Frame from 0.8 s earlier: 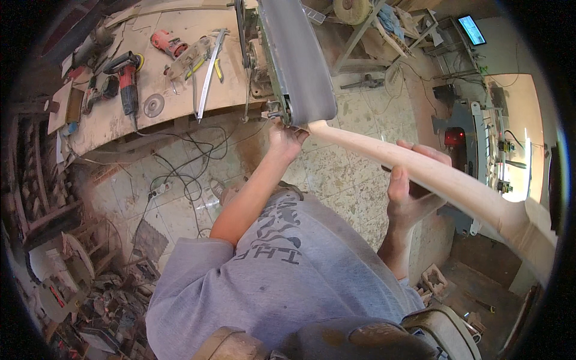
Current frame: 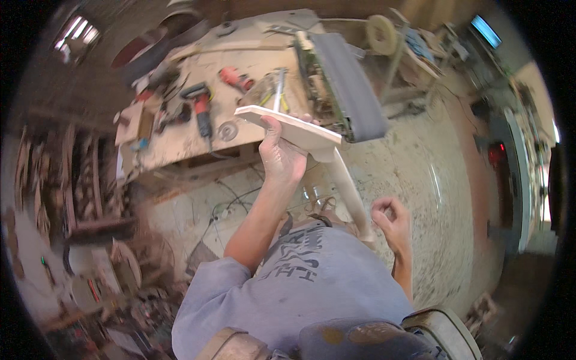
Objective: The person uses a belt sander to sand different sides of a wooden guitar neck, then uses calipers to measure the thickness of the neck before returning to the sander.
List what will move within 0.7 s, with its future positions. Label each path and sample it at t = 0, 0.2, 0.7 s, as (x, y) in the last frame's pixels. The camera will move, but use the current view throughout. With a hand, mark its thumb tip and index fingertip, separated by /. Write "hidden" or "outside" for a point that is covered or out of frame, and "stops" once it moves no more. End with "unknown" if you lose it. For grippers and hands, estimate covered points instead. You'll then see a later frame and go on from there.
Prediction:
wooden guitar neck: (344, 187) (374, 203) (409, 117)
left hand: (258, 118)/(294, 115) (308, 92)/(344, 111) (364, 75)/(365, 61)
right hand: (370, 217)/(374, 202) (357, 197)/(365, 173) (404, 126)/(404, 104)

